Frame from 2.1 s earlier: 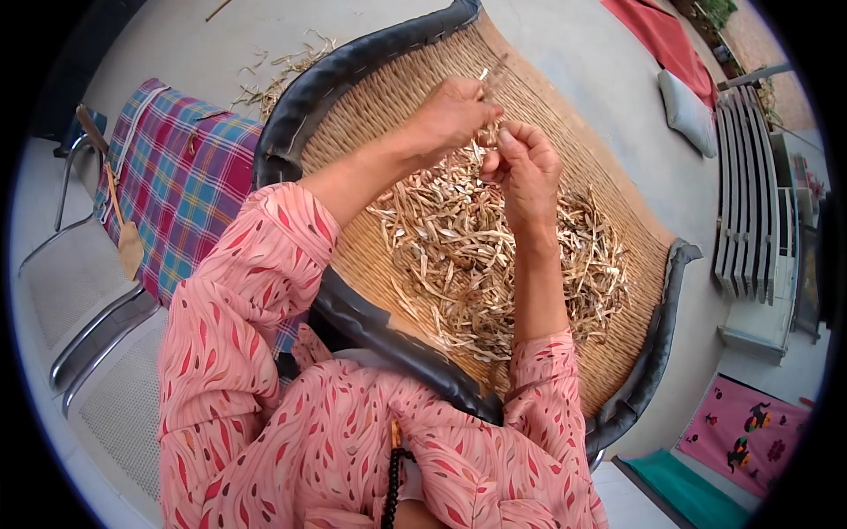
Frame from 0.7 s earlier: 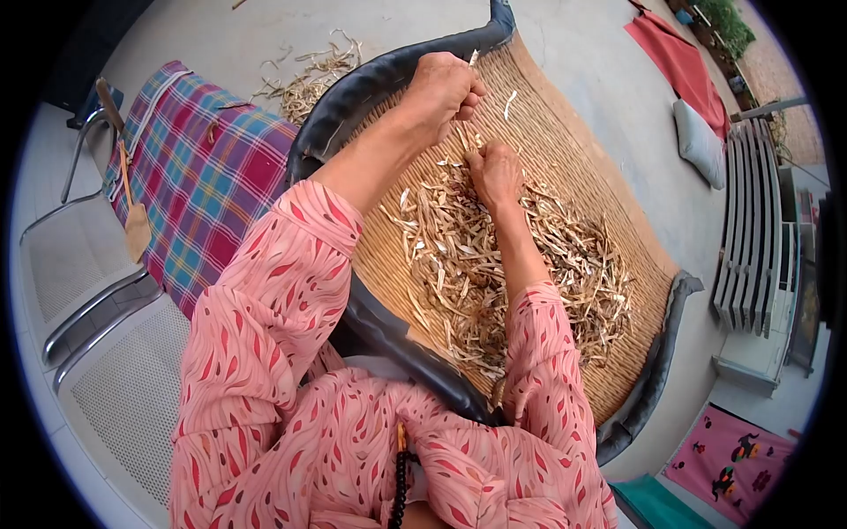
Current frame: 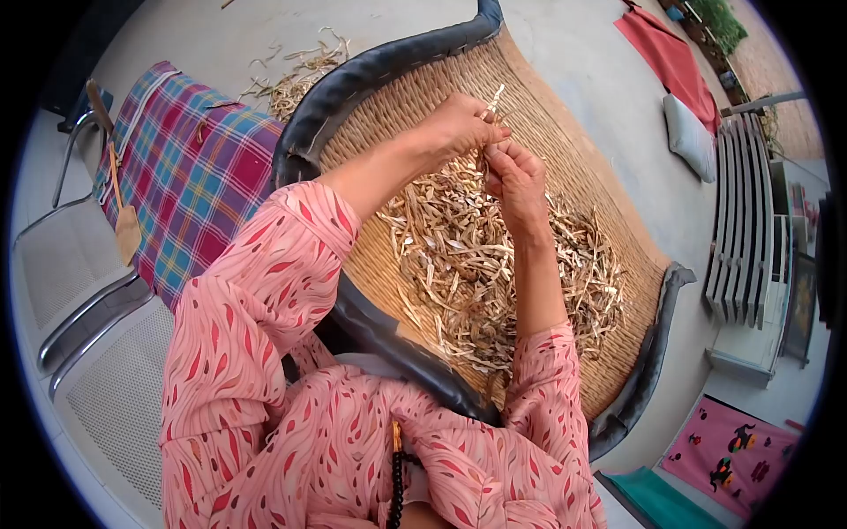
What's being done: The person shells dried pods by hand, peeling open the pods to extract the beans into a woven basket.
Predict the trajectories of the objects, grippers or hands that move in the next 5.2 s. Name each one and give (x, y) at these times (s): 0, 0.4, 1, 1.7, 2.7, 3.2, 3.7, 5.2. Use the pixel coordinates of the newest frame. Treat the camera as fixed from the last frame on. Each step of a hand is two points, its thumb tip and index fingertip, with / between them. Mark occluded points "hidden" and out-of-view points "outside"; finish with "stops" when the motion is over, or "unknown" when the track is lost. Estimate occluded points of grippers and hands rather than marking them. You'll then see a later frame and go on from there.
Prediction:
bunch of dried pod husks: (492, 106) (465, 63) (490, 101) (477, 95) (491, 78) (502, 123) (500, 92) hidden
left hand: (508, 126)/(497, 135) (476, 72)/(482, 87) (502, 116)/(491, 131) (493, 78)/(491, 98) (504, 106)/(490, 119) (517, 153)/(493, 156) (512, 127)/(497, 135) outside
right hand: (492, 144)/(487, 156) (426, 205)/(436, 214) (476, 185)/(474, 195) (399, 221)/(408, 225) (420, 231)/(421, 237) (503, 177)/(497, 184) (435, 277)/(451, 277) (496, 247)/(504, 249)

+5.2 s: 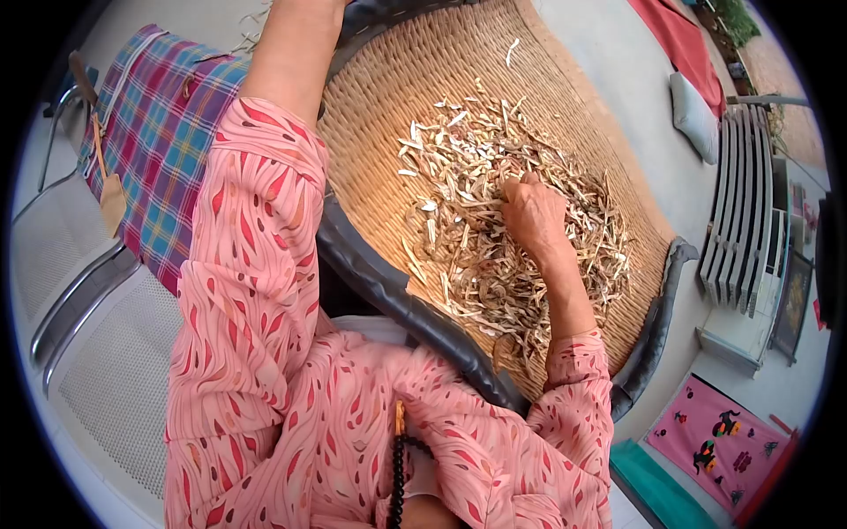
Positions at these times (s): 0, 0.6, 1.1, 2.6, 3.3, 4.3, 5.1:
bunch of dried pod husks: hidden (540, 135) (522, 41) (523, 116) (527, 116) (531, 111) (512, 102)
left hand: outside (544, 123)/(538, 124) (526, 48)/(523, 60) (516, 139)/(509, 138) (515, 138)/(509, 137) (531, 133)/(524, 137) (521, 79)/(517, 93)
right hand: (508, 203)/(517, 205) (536, 161)/(533, 173) (426, 169)/(441, 170) (530, 139)/(529, 140) (530, 137)/(532, 143) (539, 134)/(541, 138) (483, 208)/(491, 212)

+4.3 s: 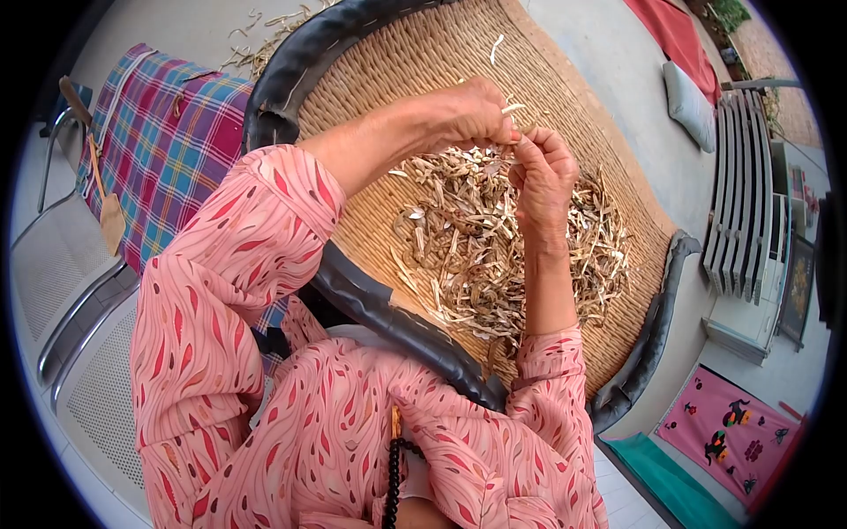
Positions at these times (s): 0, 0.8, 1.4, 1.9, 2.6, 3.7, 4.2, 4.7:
bunch of dried pod husks: (511, 111) (492, 103) (486, 105) (509, 100) (492, 103) (492, 106) (504, 84) (526, 108)
dried bean pod: hidden hidden hidden hidden hidden (442, 229) (497, 176) (539, 149)
left hand: (512, 135)/(505, 139) (501, 78)/(497, 94) (516, 81)/(509, 99) (523, 124)/(514, 135) (516, 93)/(506, 100) (510, 106)/(505, 116) (518, 106)/(512, 115) (538, 143)/(527, 136)
right hand: (521, 135)/(523, 139) (470, 213)/(478, 217) (505, 175)/(500, 178) (517, 153)/(511, 156) (448, 221)/(454, 227) (447, 233)/(459, 225) (497, 186)/(497, 189) (553, 155)/(542, 165)

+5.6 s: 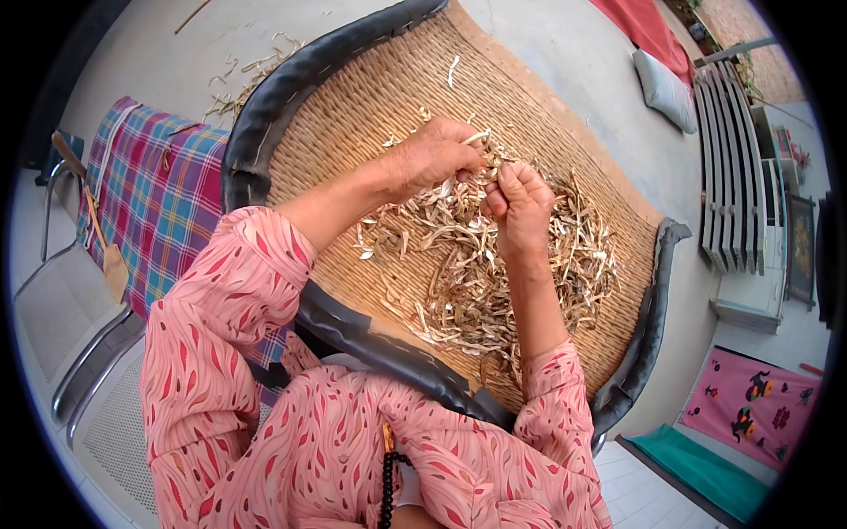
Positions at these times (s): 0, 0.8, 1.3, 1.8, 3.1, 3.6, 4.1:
left hand: (485, 162)/(477, 169) (476, 148)/(475, 153) (487, 149)/(477, 152) (484, 150)/(475, 159) (486, 164)/(478, 164) (490, 164)/(480, 169) (484, 165)/(476, 171)
right hand: (507, 165)/(499, 176) (502, 170)/(502, 176) (503, 168)/(501, 177) (482, 169)/(483, 178) (492, 177)/(492, 182) (486, 175)/(487, 186) (485, 177)/(484, 185)

